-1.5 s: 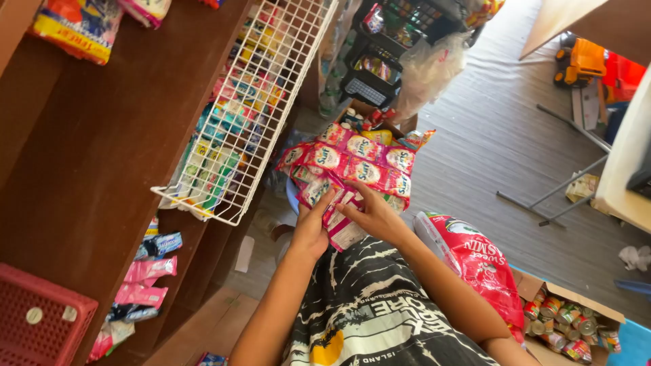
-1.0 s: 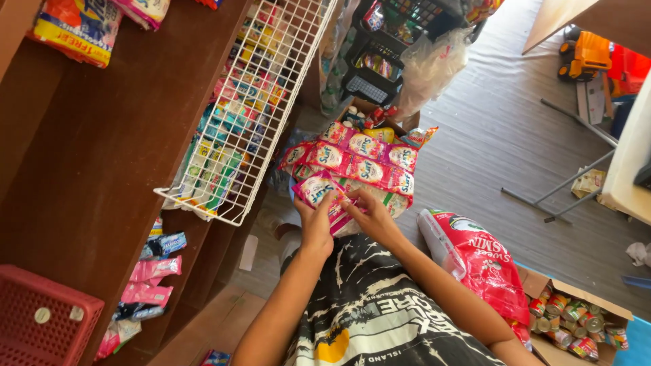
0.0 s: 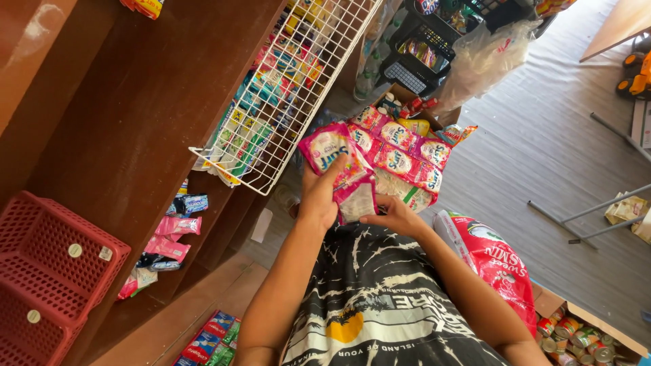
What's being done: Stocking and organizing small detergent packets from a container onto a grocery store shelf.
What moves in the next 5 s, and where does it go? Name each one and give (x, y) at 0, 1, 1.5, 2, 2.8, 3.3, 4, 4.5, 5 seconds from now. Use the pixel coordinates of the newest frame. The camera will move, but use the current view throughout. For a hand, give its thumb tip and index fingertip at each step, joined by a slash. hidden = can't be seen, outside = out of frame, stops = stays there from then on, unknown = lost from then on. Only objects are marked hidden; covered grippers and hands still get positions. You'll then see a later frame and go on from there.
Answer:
magenta Surf detergent sachet strip: (339, 168) (365, 185) (380, 204) (370, 208) (367, 209) (366, 217) (362, 215) (375, 207) (378, 223)
left hand: (342, 156)/(333, 141) (346, 163)/(349, 151) (384, 197)/(387, 182) (377, 204)/(367, 174) (377, 214)/(358, 189) (376, 218)/(359, 193) (346, 187)/(345, 191) (366, 217)/(366, 193) (352, 215)/(353, 165)
right hand: (363, 222)/(359, 210) (404, 211)/(414, 199) (395, 186)/(390, 177) (384, 184)/(382, 172) (379, 197)/(373, 185) (391, 205)/(366, 191) (370, 240)/(376, 208) (375, 234)/(374, 188) (391, 260)/(375, 204)

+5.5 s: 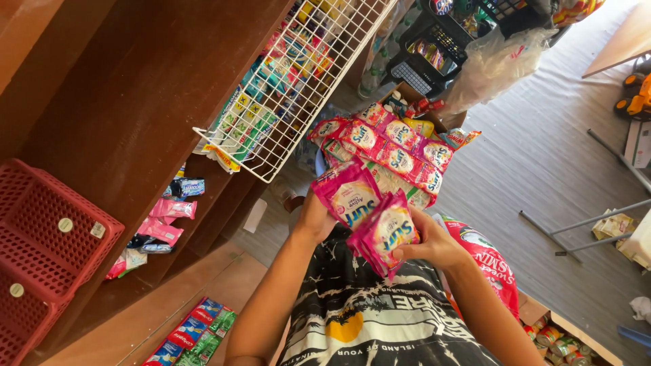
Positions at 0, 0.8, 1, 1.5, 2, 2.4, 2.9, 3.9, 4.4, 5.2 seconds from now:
magenta Surf detergent sachet strip: (370, 217) (376, 214) (376, 215) (373, 212) (366, 207) (377, 203) (374, 207) (360, 189) (363, 190) (372, 196)
left hand: (336, 176)/(356, 169) (340, 186)/(362, 177) (333, 188)/(367, 175) (336, 178)/(358, 172) (321, 173)/(342, 163) (356, 184)/(368, 165) (333, 187)/(363, 168) (349, 191)/(342, 172) (352, 207)/(371, 173) (369, 197)/(358, 169)
right hand: (395, 255)/(386, 214) (387, 238)/(386, 202) (388, 238)/(385, 203) (387, 238)/(386, 207) (395, 254)/(397, 231) (387, 225)/(393, 193) (375, 223)/(387, 185) (364, 205)/(400, 162) (359, 214)/(377, 151) (380, 184)/(385, 151)

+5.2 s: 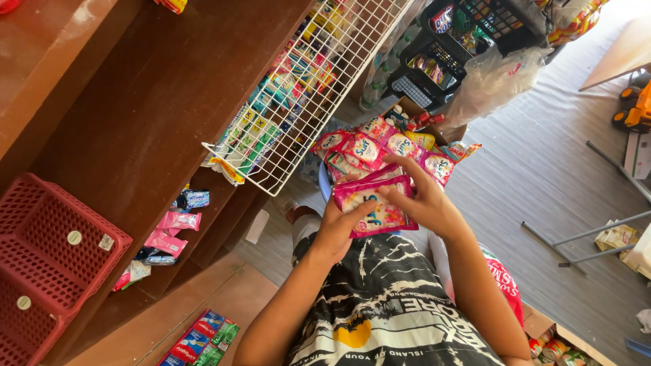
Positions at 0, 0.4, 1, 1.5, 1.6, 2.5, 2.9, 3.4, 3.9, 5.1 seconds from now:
magenta Surf detergent sachet strip: (374, 203) (384, 201) (373, 191) (349, 184) (348, 180) (333, 124) outside outside outside hidden
left hand: (371, 205)/(360, 177) (386, 250)/(343, 164) (356, 204)/(357, 171) (334, 175)/(335, 161) (345, 173)/(342, 160) (339, 118)/(316, 105) outside outside outside (370, 175)/(370, 167)
right hand: (383, 192)/(387, 159) (413, 181)/(400, 174) (384, 201)/(407, 174) (366, 212)/(400, 158) (359, 209)/(396, 146) (348, 146)/(362, 111) (368, 161)/(380, 129) (370, 170)/(381, 137) (372, 176)/(376, 150) (416, 145)/(423, 136)

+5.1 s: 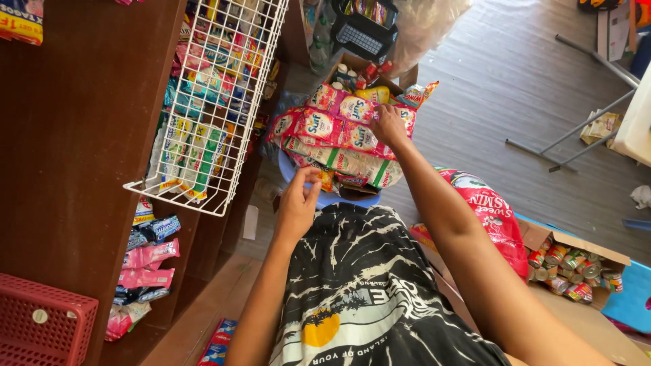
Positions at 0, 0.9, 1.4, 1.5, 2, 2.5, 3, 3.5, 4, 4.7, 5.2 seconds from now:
magenta Surf detergent sachet strip: (356, 108) (357, 109) (354, 115) (344, 115) (322, 136) (329, 157) (344, 188) (332, 178) (326, 179) (323, 191) (314, 187)
left hand: (319, 182)/(317, 173) (325, 184)/(319, 170) (329, 180)/(322, 168) (328, 178)/(322, 167) (336, 183)/(313, 157) (325, 193)/(326, 176) (343, 257)/(340, 206) (352, 245)/(355, 218) (348, 242)/(341, 211) (323, 205)/(308, 169) (299, 176)/(299, 152)
right hand: (371, 118)/(376, 106) (375, 117)/(386, 104) (370, 127)/(377, 117) (360, 126)/(373, 123) (328, 121)/(329, 122) (344, 124)/(340, 108) (371, 126)/(362, 113) (341, 163)/(338, 156) (337, 215)/(330, 203) (336, 225)/(338, 217) (358, 239)/(347, 220)

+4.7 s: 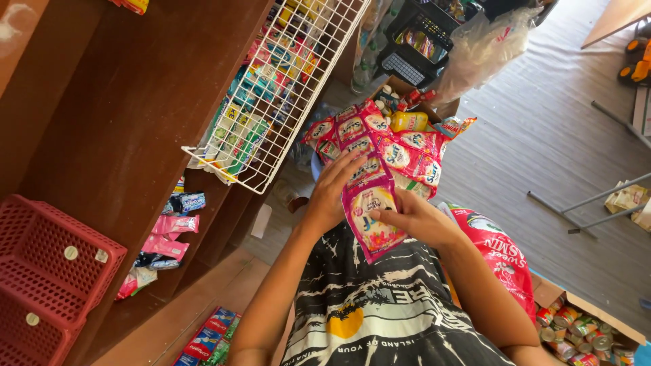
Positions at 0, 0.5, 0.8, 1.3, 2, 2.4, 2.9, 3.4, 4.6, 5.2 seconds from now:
magenta Surf detergent sachet strip: (366, 183) (360, 177) (364, 177) (358, 169) (353, 162) (355, 168) (363, 170) (357, 165) (333, 157) (354, 177)
left hand: (364, 196)/(361, 157) (349, 163)/(357, 139) (346, 156)/(350, 132) (343, 158)/(350, 134) (359, 169)/(354, 136) (362, 179)/(359, 145) (361, 194)/(370, 157) (353, 159)/(349, 142) (329, 150)/(330, 133) (344, 174)/(341, 164)
right hand: (373, 216)/(374, 211) (392, 233)/(382, 216) (405, 232)/(394, 211) (395, 225)/(390, 207) (369, 200)/(377, 165) (378, 181)/(375, 180) (386, 174)/(384, 173) (390, 168)/(394, 145) (358, 208)/(354, 183) (359, 167)/(356, 153)

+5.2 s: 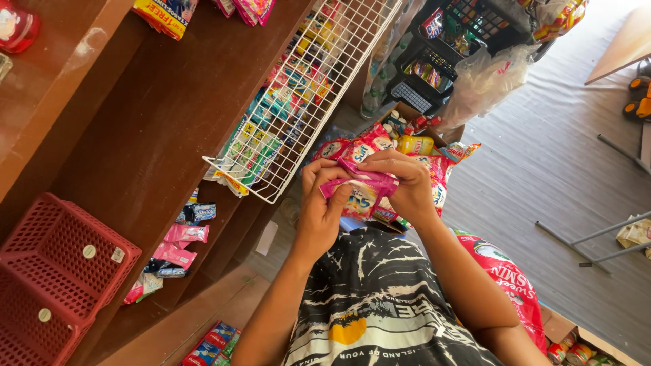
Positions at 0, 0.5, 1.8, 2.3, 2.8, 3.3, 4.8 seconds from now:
magenta Surf detergent sachet strip: (360, 189) (362, 191) (346, 194) (347, 176) (330, 163) (345, 188) (370, 197)
left hand: (351, 186)/(348, 177) (351, 185)/(345, 171) (340, 180)/(347, 167) (353, 186)/(347, 162) (326, 163)/(324, 151) (334, 174)/(309, 155) (361, 204)/(350, 167)
right hand: (365, 181)/(363, 167) (366, 185)/(360, 172) (377, 196)/(358, 180) (354, 200)/(359, 165) (357, 213)/(355, 191) (379, 226)/(371, 183) (387, 239)/(400, 194)

